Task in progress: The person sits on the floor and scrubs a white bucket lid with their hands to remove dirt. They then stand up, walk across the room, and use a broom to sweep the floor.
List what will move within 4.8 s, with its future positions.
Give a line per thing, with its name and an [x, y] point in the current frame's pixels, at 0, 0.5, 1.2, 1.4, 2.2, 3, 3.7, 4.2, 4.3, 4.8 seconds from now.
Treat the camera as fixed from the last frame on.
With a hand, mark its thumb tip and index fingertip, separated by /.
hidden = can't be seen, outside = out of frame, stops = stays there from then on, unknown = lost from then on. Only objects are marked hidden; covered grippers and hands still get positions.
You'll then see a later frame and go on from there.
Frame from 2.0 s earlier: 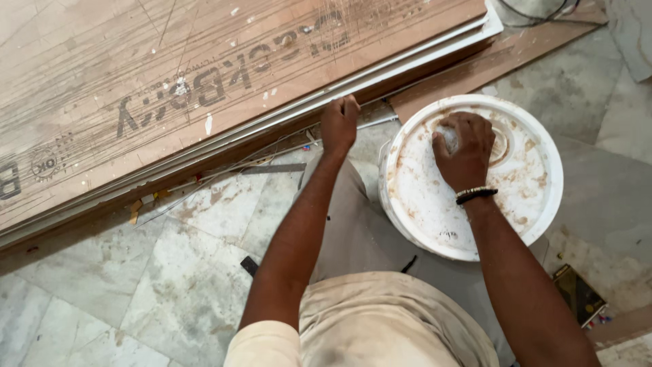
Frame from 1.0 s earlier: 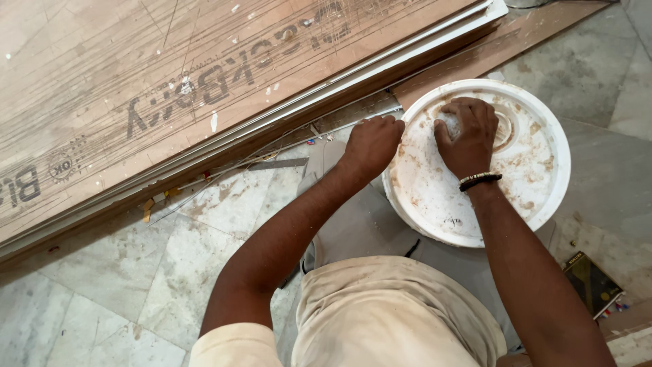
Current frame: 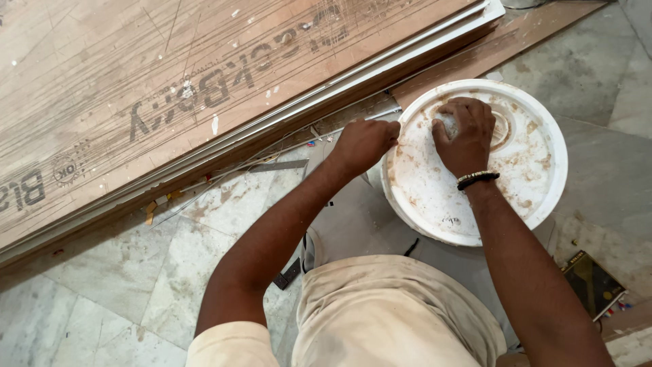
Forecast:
left hand: [398, 141]/[389, 138] [388, 139]/[376, 138] [403, 146]/[383, 148] [397, 143]/[385, 146] [377, 169]/[372, 167] [394, 170]/[385, 164] [397, 167]/[393, 149] [398, 164]/[388, 163] [397, 164]/[388, 164] [393, 168]/[389, 160]

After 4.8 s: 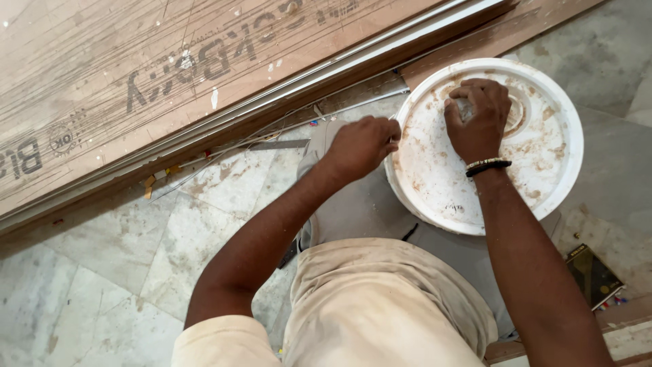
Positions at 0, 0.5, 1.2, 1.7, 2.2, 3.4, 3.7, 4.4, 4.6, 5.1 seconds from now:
left hand: [396, 151]/[393, 142] [395, 137]/[390, 140] [395, 147]/[389, 140] [357, 163]/[345, 170] [405, 171]/[387, 146] [396, 167]/[388, 166] [399, 167]/[389, 170] [389, 162]/[389, 139] [398, 177]/[403, 165] [400, 168]/[398, 167]

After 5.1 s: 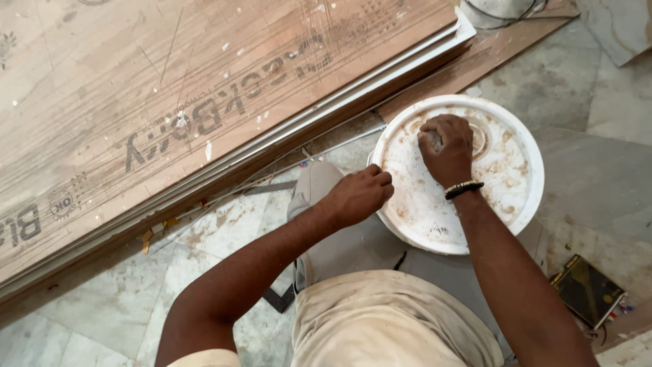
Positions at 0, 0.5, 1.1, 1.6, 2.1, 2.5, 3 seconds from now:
left hand: [383, 197]/[381, 196] [381, 196]/[380, 195] [360, 160]/[358, 153] [379, 198]/[378, 188] [374, 176]/[369, 168] [290, 166]/[293, 163] [402, 227]/[376, 202]

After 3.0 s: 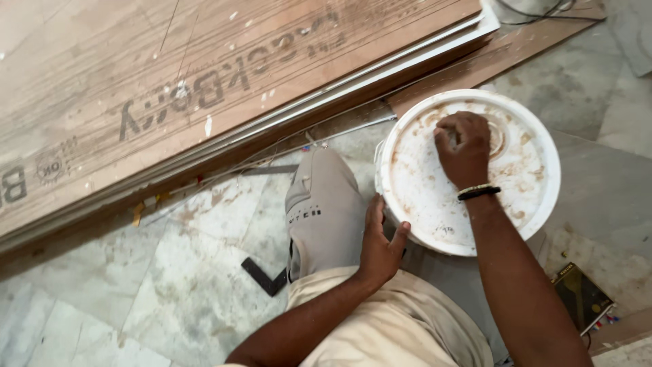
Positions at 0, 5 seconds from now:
left hand: [407, 224]/[382, 196] [387, 155]/[384, 153]

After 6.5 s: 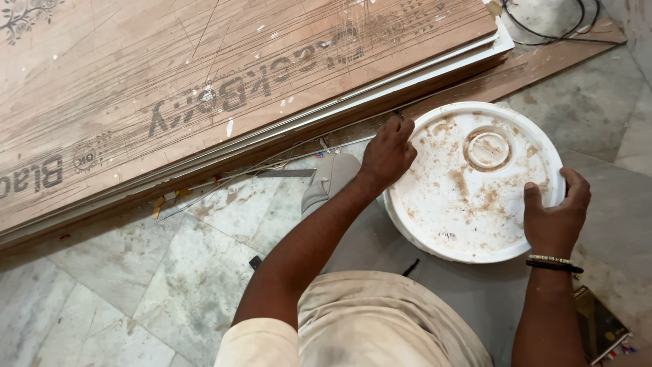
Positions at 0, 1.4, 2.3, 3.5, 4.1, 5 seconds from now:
left hand: [410, 146]/[409, 128] [415, 144]/[408, 138] [508, 174]/[501, 170] [426, 257]/[444, 241] [425, 233]/[436, 222] [444, 183]/[458, 156]
right hand: [529, 187]/[563, 173] [532, 193]/[557, 170] [522, 198]/[543, 178] [462, 222]/[478, 188] [454, 267]/[457, 239] [464, 197]/[479, 175]

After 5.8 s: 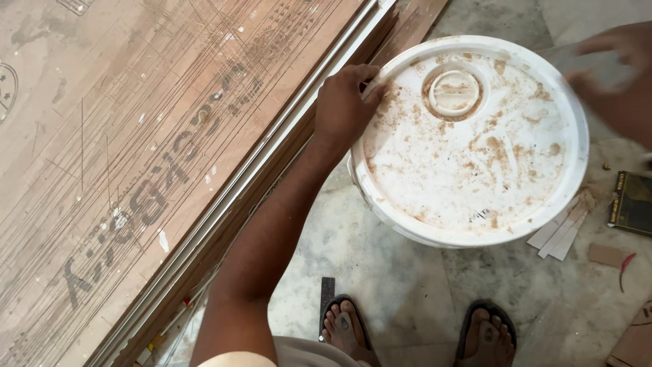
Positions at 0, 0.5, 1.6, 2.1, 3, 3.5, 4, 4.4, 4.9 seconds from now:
white plastic bucket with stained lid: [470, 141] [472, 142] [472, 149] [456, 151] [448, 158] [444, 160] [445, 166] [444, 165] [439, 159]
small grey-white scrubbing wad: hidden [407, 90] [397, 100] hidden hidden hidden hidden hidden hidden
left hand: [385, 88]/[377, 71] [382, 60]/[375, 75] [380, 80]/[377, 82] [376, 81]/[375, 82] [371, 119]/[374, 99] [392, 100]/[388, 88] [396, 99]/[384, 93] [398, 97]/[384, 94] [478, 219]/[491, 202]
right hand: [550, 87]/[565, 72] [393, 102]/[397, 82] [389, 106]/[399, 95] [395, 89]/[407, 83] [483, 152]/[483, 125] [469, 143]/[472, 130] [452, 90]/[441, 73] [448, 91]/[447, 77] [464, 70]/[465, 68]

